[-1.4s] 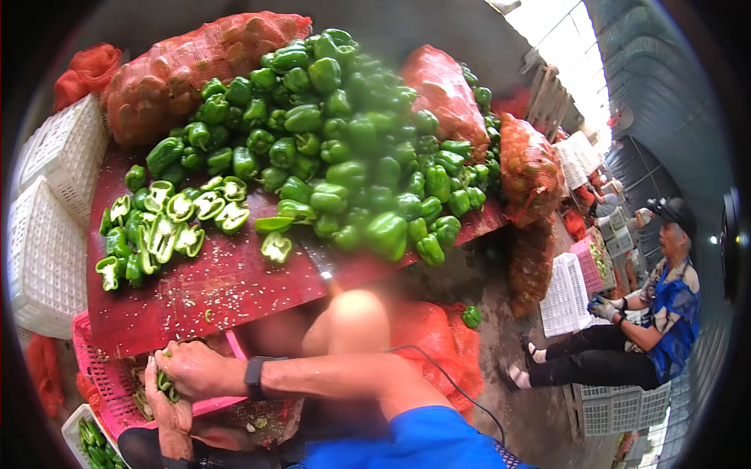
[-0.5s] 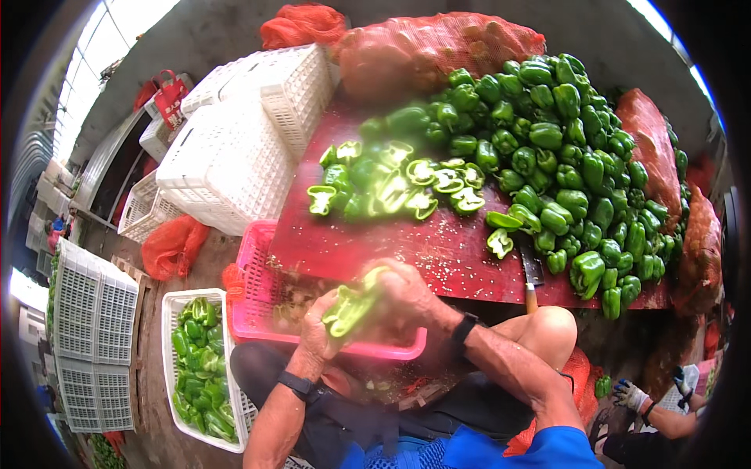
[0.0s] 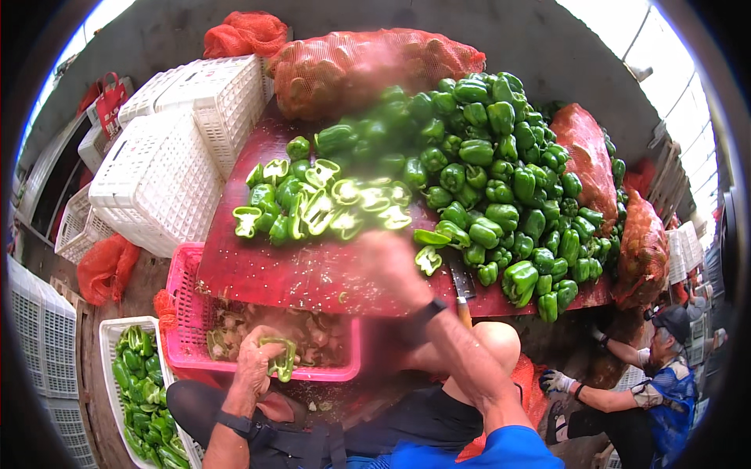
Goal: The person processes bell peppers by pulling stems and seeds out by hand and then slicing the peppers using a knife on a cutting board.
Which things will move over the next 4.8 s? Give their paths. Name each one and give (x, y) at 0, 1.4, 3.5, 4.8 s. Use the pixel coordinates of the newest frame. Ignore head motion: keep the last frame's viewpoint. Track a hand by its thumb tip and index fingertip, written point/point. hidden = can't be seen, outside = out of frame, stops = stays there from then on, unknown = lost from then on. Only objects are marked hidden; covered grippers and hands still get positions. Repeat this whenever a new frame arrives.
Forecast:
green pepper half: (282, 359) (285, 374) (108, 352) hidden
green pepper half: hidden (300, 347) (108, 345) hidden
green pepper half: (428, 260) (428, 260) (428, 260) (294, 346)
left hand: (280, 343)/(280, 330) (277, 332)/(300, 332) (109, 348)/(94, 331) (281, 325)/(290, 320)
right hand: (361, 249)/(365, 248) (299, 339)/(277, 313) (332, 276)/(341, 274) (295, 329)/(308, 328)

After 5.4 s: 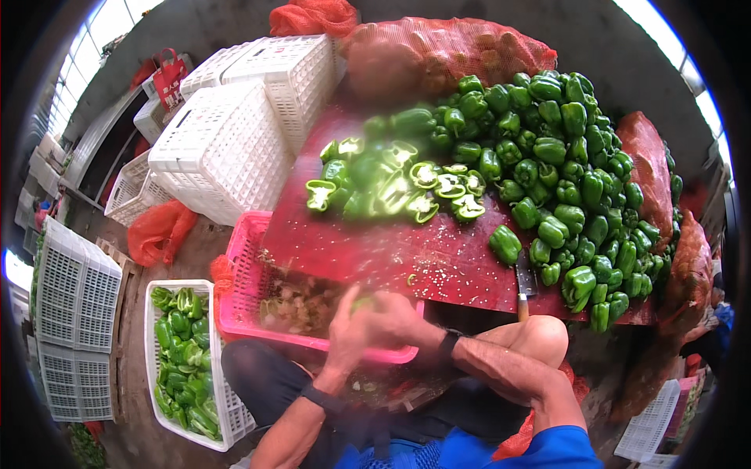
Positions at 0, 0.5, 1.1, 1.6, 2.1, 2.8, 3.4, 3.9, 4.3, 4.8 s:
green pepper half: (364, 305) (348, 305) (347, 334) (358, 352) (379, 341) (346, 356) (349, 365) (342, 355) (352, 355) (327, 348)
green pepper half: (467, 208) (467, 208) (467, 208) (456, 218) (431, 246) (336, 313) (352, 319) (349, 310) (354, 341) (312, 338)
green pepper half: hidden hidden hidden hidden hidden hidden hidden hidden (409, 244) (320, 320)
left hand: (362, 300)/(359, 286) (327, 292)/(332, 290) (334, 300)/(342, 308) (365, 322)/(363, 311) (381, 309)/(379, 310) (342, 307)/(356, 303) (355, 314)/(365, 309) (338, 312)/(351, 292) (353, 307)/(359, 309) (302, 302)/(313, 296)
right hand: (360, 308)/(368, 305) (363, 306)/(356, 299) (486, 222)/(488, 219) (456, 226)/(463, 215) (438, 257)/(433, 238) (355, 312)/(360, 299) (359, 327)/(361, 317) (383, 286)/(382, 278) (424, 250)/(418, 230) (339, 324)/(311, 299)

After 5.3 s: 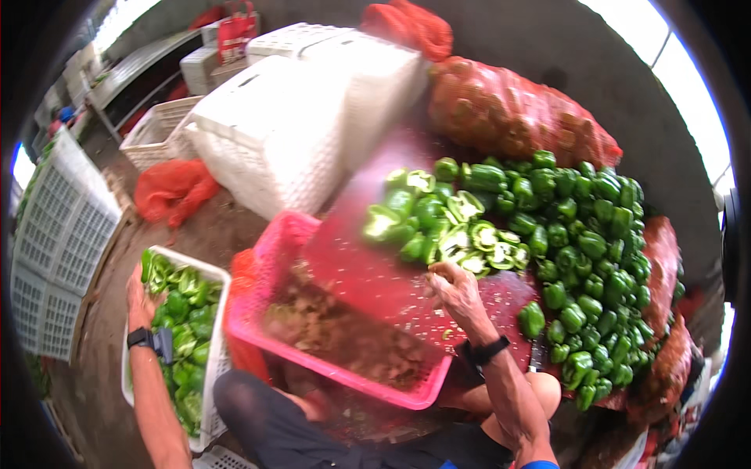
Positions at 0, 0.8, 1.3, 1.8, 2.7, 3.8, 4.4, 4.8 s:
green pepper half: hidden (447, 261) (374, 329) (384, 375) (374, 338) (222, 279) hidden hidden
green pepper half: hidden (414, 277) (414, 277) (414, 277) (414, 277) (414, 277) (395, 281) (382, 325)
left hand: (141, 259)/(153, 261) (360, 329)/(367, 311) (352, 322)/(367, 309) (388, 332)/(396, 323) (379, 334)/(385, 322) (193, 254)/(214, 250) (229, 299)/(238, 288) (366, 308)/(378, 305)
right hand: (431, 274)/(431, 267) (438, 276)/(442, 271) (372, 370)/(367, 358) (398, 344)/(407, 333) (379, 357)/(374, 330) (439, 266)/(440, 252) (401, 282)/(409, 270) (387, 327)/(391, 327)

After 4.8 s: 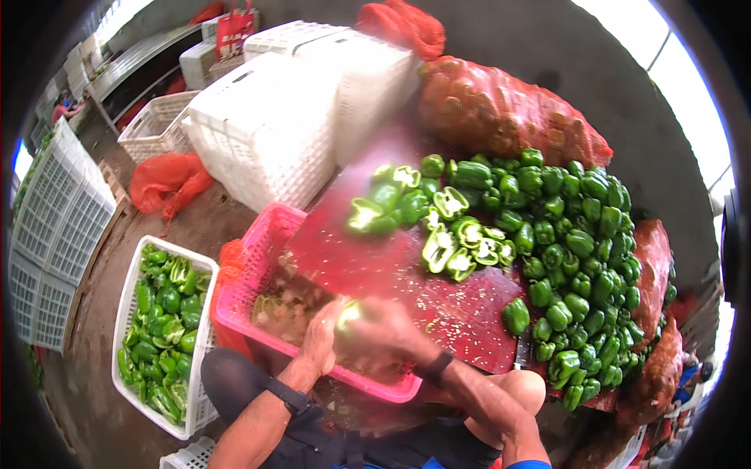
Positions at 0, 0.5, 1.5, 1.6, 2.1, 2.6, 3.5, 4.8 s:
green pepper half: (349, 314) (353, 317) (361, 323) (365, 322) (213, 272) hidden hidden hidden
green pepper half: (439, 249) (439, 249) (439, 249) (439, 249) (438, 247) (425, 247) (359, 333) hidden
left hand: (336, 299)/(349, 297) (352, 311)/(364, 311) (356, 325)/(358, 314) (351, 312)/(355, 311) (213, 266)/(212, 248) (186, 294)/(183, 280) (359, 308)/(365, 299) (363, 333)/(356, 327)
right hand: (356, 318)/(361, 318) (360, 330)/(364, 318) (361, 321)/(356, 305) (371, 309)/(360, 299) (439, 263)/(444, 262) (441, 243)/(445, 229) (364, 311)/(361, 303) (381, 281)/(384, 243)

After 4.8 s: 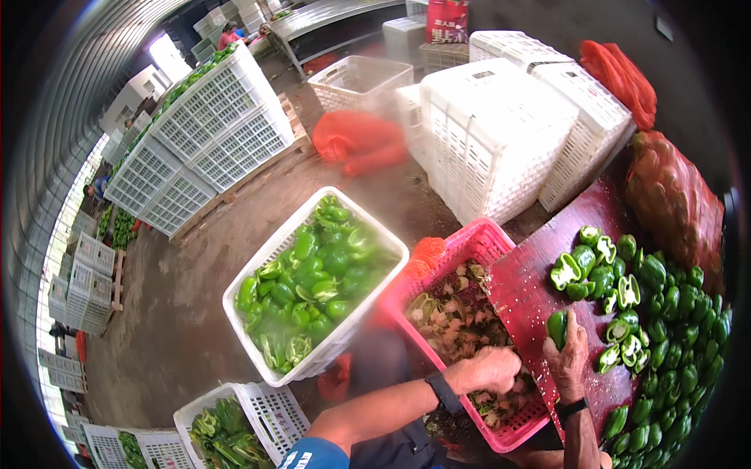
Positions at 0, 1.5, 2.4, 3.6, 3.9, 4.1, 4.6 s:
green pepper half: (559, 328) (594, 317) stops
green pepper half: (564, 272) (543, 303) (541, 348) (527, 362) (519, 379) (527, 377) (526, 359)
left hand: (506, 377)/(503, 369) (513, 330)/(512, 315) (538, 327)/(550, 326) (534, 365)/(536, 357) (533, 368)/(540, 353) (527, 362)/(540, 347) (523, 371)/(543, 335)
right hand: (547, 339)/(568, 307) (548, 301)/(557, 300) (549, 350)/(541, 346) (529, 365)/(531, 365) (542, 371)/(537, 368) (558, 370)/(549, 364) (537, 372)/(531, 376)

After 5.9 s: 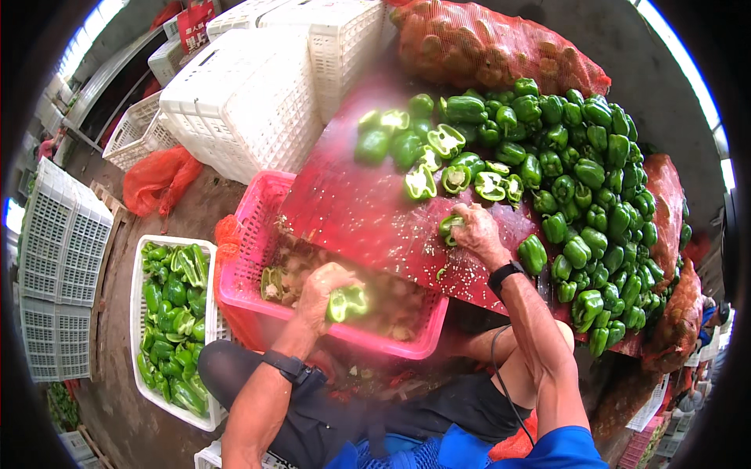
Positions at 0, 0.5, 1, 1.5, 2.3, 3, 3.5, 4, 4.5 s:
green pepper half: (347, 303) (339, 299) (341, 312) (323, 324) (289, 320) (248, 309) (145, 326) hidden hidden
green pepper half: (452, 229) (436, 227) (348, 266) (331, 286) (284, 281) (220, 264) (130, 310) hidden hidden
green pepper half: (456, 178) (456, 178) (456, 178) (456, 178) (456, 178) (456, 178) (456, 178) (459, 180) (413, 219)
left hand: (346, 272)/(345, 273) (343, 264)/(344, 260) (345, 259)/(357, 255) (328, 270)/(337, 270) (287, 280)/(290, 266) (224, 272)/(222, 257) (140, 321)/(124, 307) (157, 318)/(153, 306) (330, 289)/(336, 271)
right hand: (460, 220)/(455, 207) (439, 228)/(443, 216) (351, 278)/(353, 272) (332, 279)/(346, 276) (349, 262)/(343, 264) (352, 292)/(351, 296) (364, 291)/(367, 296) (473, 179)/(468, 175) (421, 208)/(416, 199)

